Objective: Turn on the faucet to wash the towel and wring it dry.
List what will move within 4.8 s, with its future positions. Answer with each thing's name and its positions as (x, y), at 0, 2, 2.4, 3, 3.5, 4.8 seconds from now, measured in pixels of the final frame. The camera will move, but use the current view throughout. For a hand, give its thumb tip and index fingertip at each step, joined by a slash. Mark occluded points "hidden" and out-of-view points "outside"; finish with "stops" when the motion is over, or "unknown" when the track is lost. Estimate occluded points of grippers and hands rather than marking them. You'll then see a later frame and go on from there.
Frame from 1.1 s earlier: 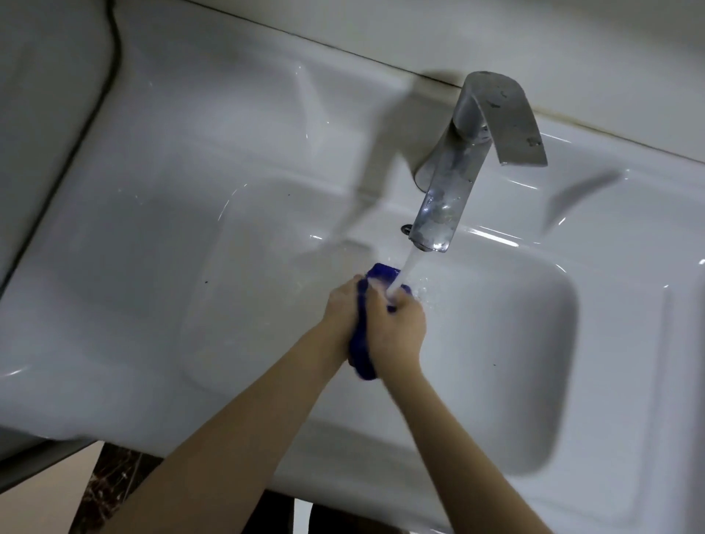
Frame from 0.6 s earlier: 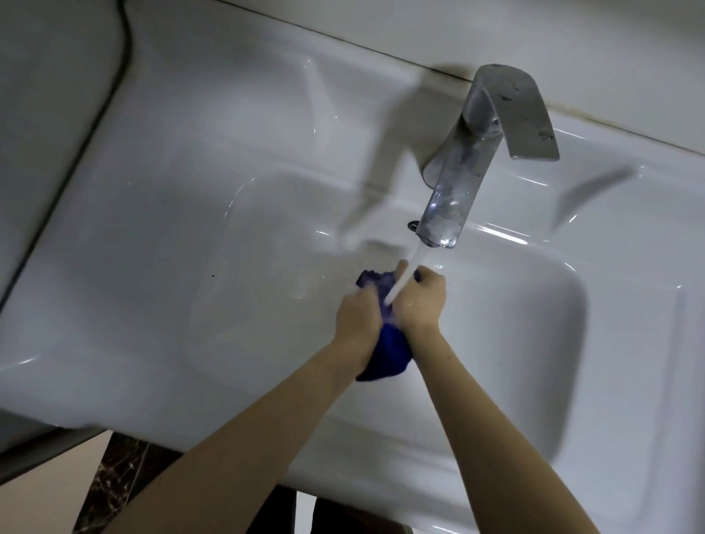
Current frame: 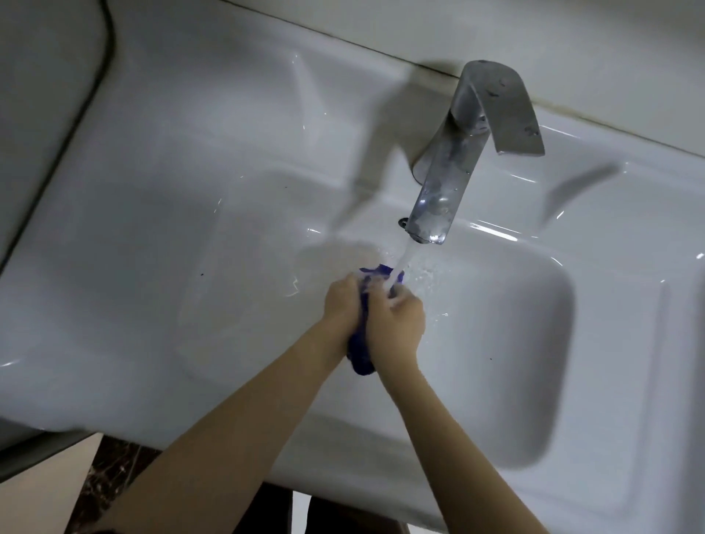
blue towel: (367, 319) (365, 338) (386, 366) (468, 451) (389, 368) (482, 381)
left hand: (373, 274)/(380, 292) (341, 230)/(372, 277) (401, 295)/(421, 331) (394, 410)/(511, 364) (318, 342)/(333, 354) (319, 414)/(472, 350)
right hand: (379, 284)/(380, 310) (457, 301)/(383, 295) (373, 362)/(351, 324) outside/(383, 512) (412, 434)/(415, 398) (472, 482)/(436, 432)

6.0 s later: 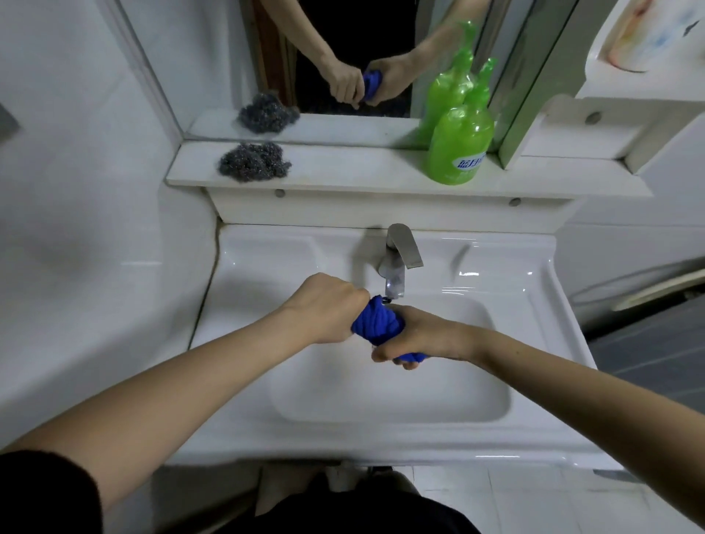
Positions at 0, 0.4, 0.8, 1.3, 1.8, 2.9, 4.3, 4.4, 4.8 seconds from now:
blue towel: (380, 325) (366, 326) (339, 357) (353, 336) (339, 370) (368, 362) (358, 356) (359, 358) (320, 330)
left hand: (346, 308)/(350, 305) (341, 347)/(336, 334) (355, 377)/(338, 373) (321, 343)/(318, 301) (345, 364)/(340, 347) (343, 346)/(352, 345) (368, 274)/(371, 287) (377, 275)/(378, 289) (343, 256)/(324, 276)
right hand: (377, 359)/(382, 341) (381, 333)/(378, 307) (361, 346)/(359, 329) (341, 362)/(359, 340) (351, 388)/(350, 371) (408, 338)/(403, 353) (385, 302)/(381, 303) (381, 325)/(375, 322) (391, 319)/(377, 332)

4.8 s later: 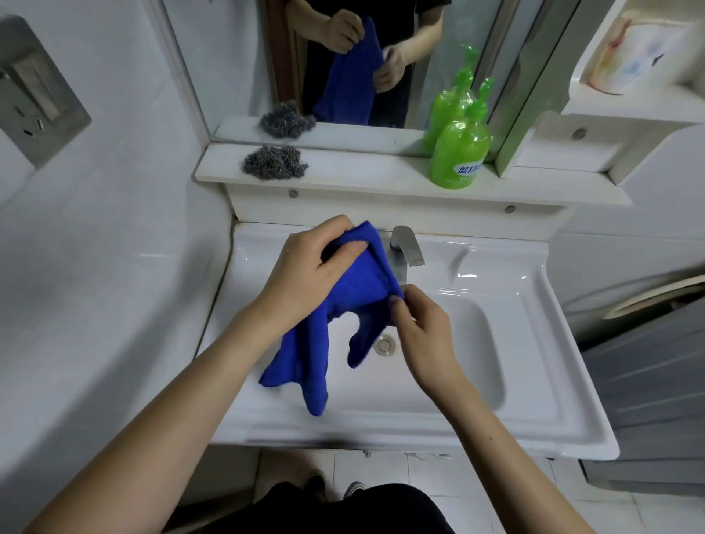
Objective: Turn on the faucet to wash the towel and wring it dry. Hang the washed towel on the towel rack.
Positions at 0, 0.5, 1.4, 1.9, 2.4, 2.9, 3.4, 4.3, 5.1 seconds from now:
blue towel: (336, 305) (361, 350) outside outside outside outside outside outside outside
left hand: (359, 239)/(342, 255) (320, 297)/(305, 317) (371, 458)/(375, 469) (364, 532)/outside outside outside outside (682, 474)/(689, 481) outside
right hand: (398, 299)/(385, 310) (400, 324)/(405, 348) outside outside outside outside outside outside outside

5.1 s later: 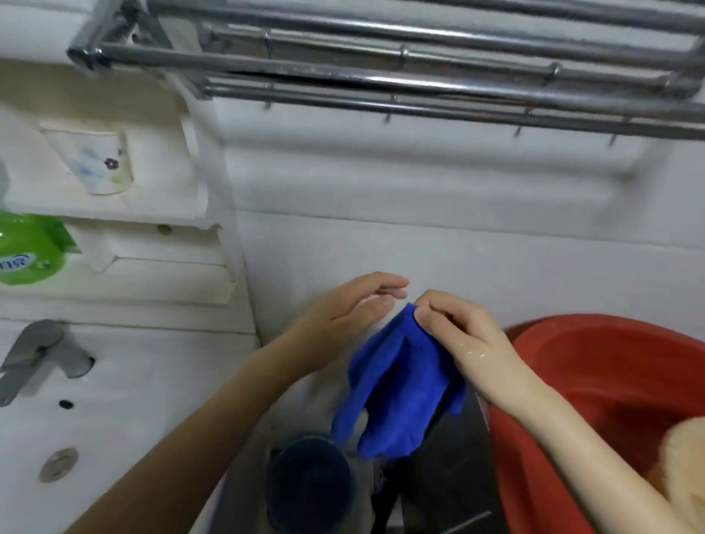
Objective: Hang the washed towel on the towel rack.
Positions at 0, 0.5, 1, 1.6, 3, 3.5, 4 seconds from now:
blue towel: (401, 383) (434, 279) (399, 297) (469, 165) (451, 195) (445, 193) (455, 219)
left hand: (387, 300)/(407, 288) (434, 212)/(402, 215) (401, 152)/(364, 192) outside (322, 10)/(323, 41) (286, 84)/(301, 72) (289, 48)/(293, 68)
right hand: (416, 311)/(422, 336) (464, 141)/(463, 184) (466, 274)/(487, 283) outside (611, 48)/(611, 53) (625, 103)/(594, 89) (649, 42)/(589, 88)

